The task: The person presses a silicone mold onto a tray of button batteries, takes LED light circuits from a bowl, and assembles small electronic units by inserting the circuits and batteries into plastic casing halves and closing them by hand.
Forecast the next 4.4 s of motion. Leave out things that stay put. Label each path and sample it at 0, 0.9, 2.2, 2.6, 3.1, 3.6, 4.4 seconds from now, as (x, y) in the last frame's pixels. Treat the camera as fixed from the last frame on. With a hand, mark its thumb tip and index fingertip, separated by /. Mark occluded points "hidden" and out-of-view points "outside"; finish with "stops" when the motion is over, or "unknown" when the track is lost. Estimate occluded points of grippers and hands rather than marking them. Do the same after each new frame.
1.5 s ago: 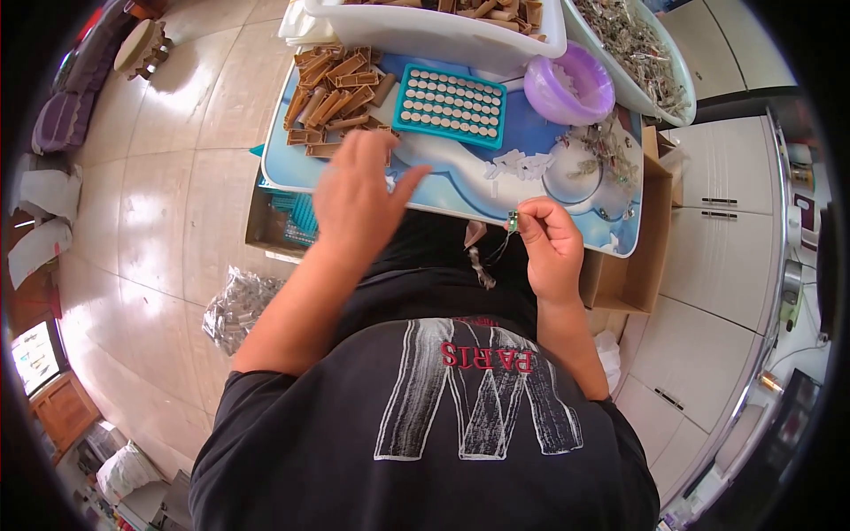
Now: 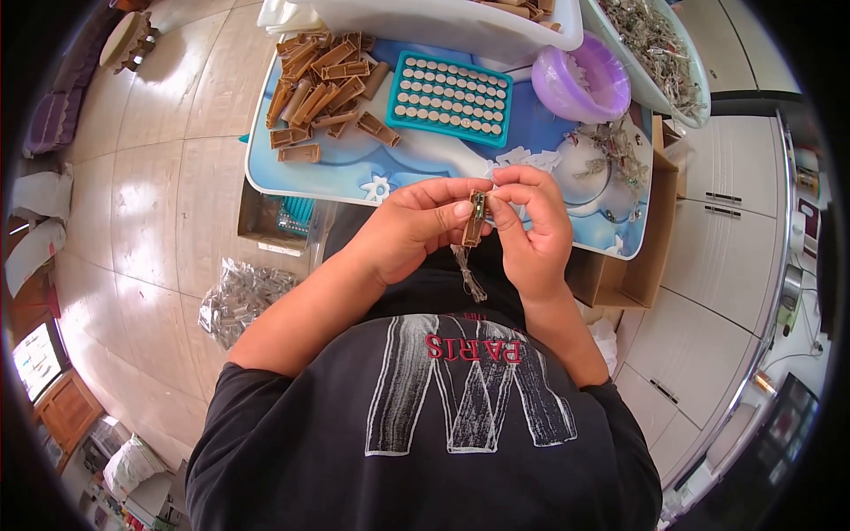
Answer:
LED string with small green circuit board: (469, 272) (461, 230) (458, 252) (470, 255) (458, 240) (461, 220) (461, 220)
brown plastic casing half: (474, 220) (458, 199) (458, 200) (460, 207) (452, 189) (456, 175) (456, 173)
silver button battery: hidden hidden hidden hidden (504, 137) (469, 157) hidden
left hand: (466, 201)/(486, 186) (451, 179)/(462, 172) (449, 180)/(461, 172) (452, 184)/(465, 176) (447, 165)/(461, 157) (447, 154)/(461, 151) (449, 154)/(462, 149)
right hand: (489, 201)/(496, 194) (460, 231)/(486, 211) (457, 241)/(462, 221) (464, 233)/(467, 219) (503, 154)/(505, 143) (477, 163)/(484, 152) (491, 148)/(495, 137)

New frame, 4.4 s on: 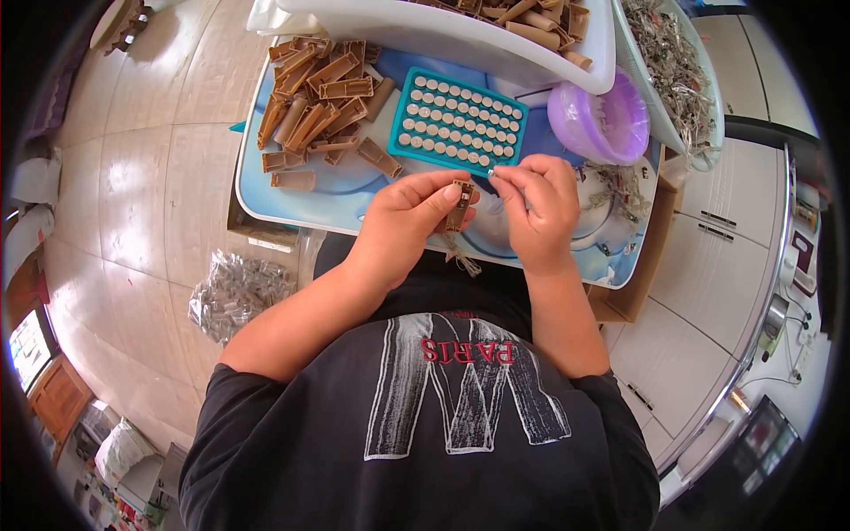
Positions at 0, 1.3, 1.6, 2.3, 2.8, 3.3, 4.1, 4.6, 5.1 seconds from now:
LED string with small green circuit board: (460, 254) (462, 260) (464, 260) (455, 260) (451, 263) (469, 269) (467, 265) (469, 250) (472, 255)
brown plastic casing half: (458, 206) (458, 209) (454, 211) (449, 212) (442, 202) (463, 219) (469, 218) stops
brown plastic casing cover: hidden hidden hidden (522, 5) (596, 150) (556, 248) stops
silver button battery: (483, 161) (467, 189) hidden hidden hidden hidden hidden hidden hidden
right hand: (496, 180)/(502, 172) (473, 196)/(480, 188) (470, 208)/(469, 188) outside (618, 126)/(603, 133) (567, 228)/(580, 202) (525, 250)/(550, 240) (475, 246)/(489, 245) (479, 252)/(489, 242)

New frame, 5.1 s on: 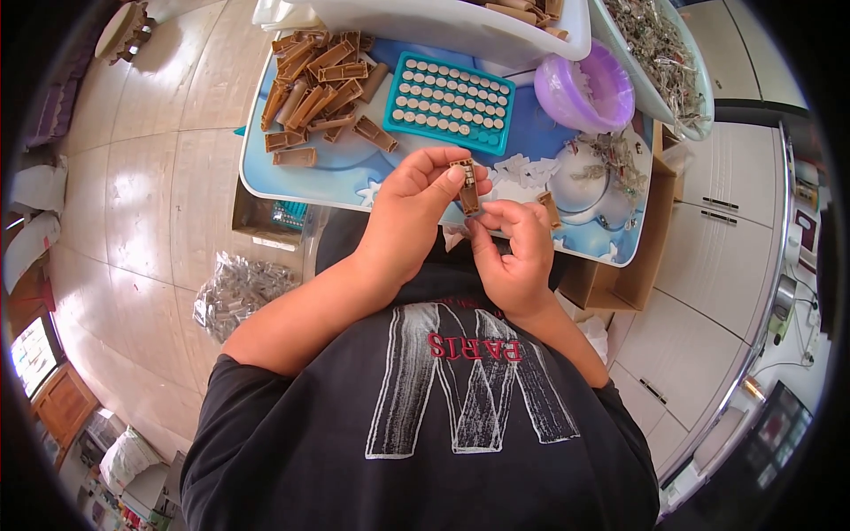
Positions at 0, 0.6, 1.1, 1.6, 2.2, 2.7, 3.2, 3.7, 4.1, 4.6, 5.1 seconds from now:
LED string with small green circuit board: (469, 226) (475, 243) (485, 251) (456, 265) (470, 280) (470, 272) (469, 263) (457, 274) (458, 265) (468, 251) (454, 247)
brown plastic casing half: (466, 187) (462, 195) (484, 210) (469, 221) (481, 220) (486, 209) (505, 227) (485, 226) (470, 221) (468, 210) (467, 209)
brown plastic casing cover: (549, 208) (549, 205) (527, 208) (489, 230) (486, 219) (491, 205) (508, 223) (492, 222) (477, 217) (471, 206) (469, 206)
small white plastic pull tab: hidden hidden hidden hidden hidden hidden hidden hidden (528, 168) (511, 179) (482, 193)
left hand: (456, 165)/(466, 154) (458, 171)/(470, 165) (479, 185)/(491, 180) (470, 192)/(485, 186) (480, 196)/(495, 192) (490, 215)/(500, 189) (492, 245)/(485, 227) (483, 226)/(493, 209) (471, 198)/(485, 193) (459, 181)/(478, 185) (460, 181)/(483, 190)
right hand: (476, 224)/(485, 211) (535, 219)/(557, 203) (526, 212)/(531, 181) (472, 273)/(490, 192) (455, 261)/(499, 189) (461, 249)/(503, 187) (515, 230)/(518, 205) (517, 210)/(519, 185) (518, 171)/(531, 166) (514, 191)/(519, 182) (488, 202)/(490, 188)

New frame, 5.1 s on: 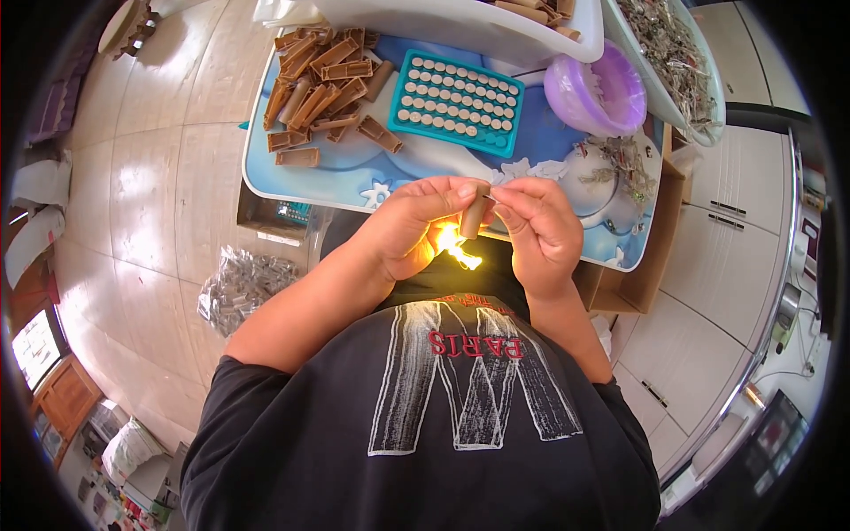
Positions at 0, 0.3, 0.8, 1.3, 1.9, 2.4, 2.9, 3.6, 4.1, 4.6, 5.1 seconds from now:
LED string with small green circuit board: (460, 251) (459, 251) (459, 251) (462, 257) (455, 247) (461, 223) (467, 199) hidden hidden hidden hidden
brown plastic casing half: (473, 212) (474, 214) (476, 213) (478, 215) (489, 219) (491, 223) (507, 232) (665, 250) hidden hidden hidden
brown plastic casing cover: (475, 211) (476, 212) (478, 212) (480, 214) (492, 216) (491, 220) (510, 229) (665, 249) hidden hidden hidden
brown plastic casing half: (381, 134) (381, 134) (381, 134) (381, 134) (381, 134) (381, 134) (381, 134) (377, 148) (381, 148) (474, 206) (468, 221)
LED string with small green circuit board: hidden hidden hidden hidden hidden hidden hidden (597, 222) (603, 224) (520, 283) (467, 273)
left hand: (467, 184)/(490, 193) (471, 184)/(495, 200) (473, 184)/(497, 196) (475, 187)/(496, 194) (487, 208)/(484, 201) (472, 228)/(486, 206) (406, 156)/(402, 143) (371, 162)/(366, 120) (385, 163)/(396, 133) (500, 219)/(505, 211) (494, 218)/(496, 235)
right hand: (495, 206)/(498, 192) (491, 207)/(493, 192) (495, 203)/(506, 196) (495, 203)/(504, 198) (490, 227)/(503, 188) (490, 237)/(502, 206) (502, 231)/(506, 213) (662, 262)/(665, 259) (615, 224)/(624, 221) (573, 271)/(588, 246) (490, 234)/(506, 216)

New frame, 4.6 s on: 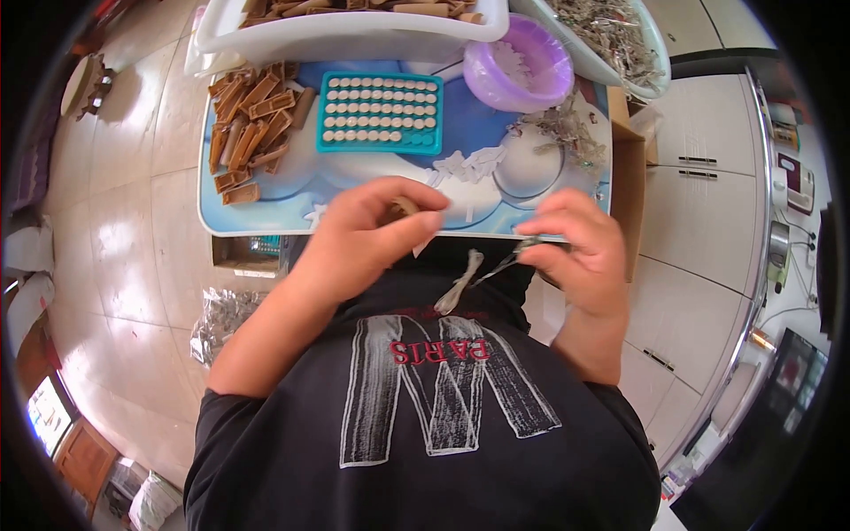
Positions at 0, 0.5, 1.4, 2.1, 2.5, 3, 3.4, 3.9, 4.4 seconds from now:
brown plastic casing half: (402, 208) (402, 224) (397, 227) (413, 221) (417, 236) (416, 241) (395, 233) (394, 207) (391, 200)
LED string with small green circuit board: (481, 276) (428, 276) (423, 265) (408, 271) (415, 257) (393, 257) (378, 264) (417, 240) (430, 239)
left hand: (432, 216)/(439, 208) (427, 216)/(436, 233) (409, 200)/(432, 211) (399, 191)/(433, 190) (409, 205)/(437, 202) (404, 216)/(432, 209) (387, 218)/(411, 209) (374, 193)/(394, 181) (377, 182)/(396, 174)
right hand: (521, 254)/(532, 225) (428, 233)/(443, 213) (449, 207)/(455, 203) (425, 206)/(431, 198) (425, 216)/(430, 207) (429, 249)/(432, 235) (407, 254)/(431, 222) (392, 249)/(438, 163) (422, 230)/(425, 196)

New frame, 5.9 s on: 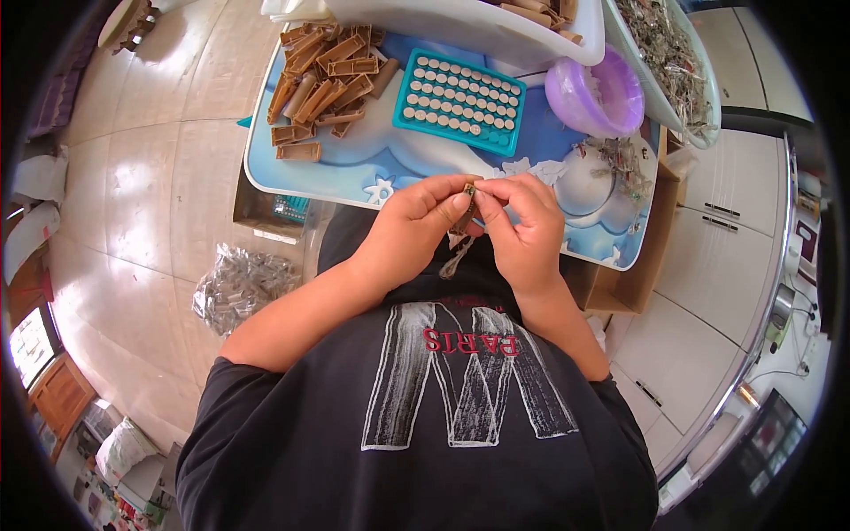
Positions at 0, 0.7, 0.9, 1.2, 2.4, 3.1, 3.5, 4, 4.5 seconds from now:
brown plastic casing half: (464, 212) (444, 173) (443, 174) (444, 172) (443, 172) (434, 169) (437, 179) stops
LED string with small green circuit board: (457, 255) (437, 227) (437, 229) (443, 222) (444, 222) (435, 228) (436, 235) stops
silver button battery: (475, 130) (462, 148) (449, 158) hidden hidden hidden hidden hidden hidden
silver button battery: hidden (454, 126) (454, 126) (454, 126) (448, 148) hidden hidden hidden hidden
left hand: (464, 193)/(481, 185) (436, 157)/(451, 156) (438, 158)/(452, 155) (437, 158)/(451, 154) (435, 154)/(451, 153) (434, 154)/(446, 154) (436, 157)/(447, 162) stops
right hand: (479, 195)/(482, 185) (469, 156)/(478, 148) (458, 167)/(465, 159) (474, 146)/(478, 131) (459, 154)/(466, 144) (453, 185)/(447, 154) (514, 143)/(514, 122) outside outside

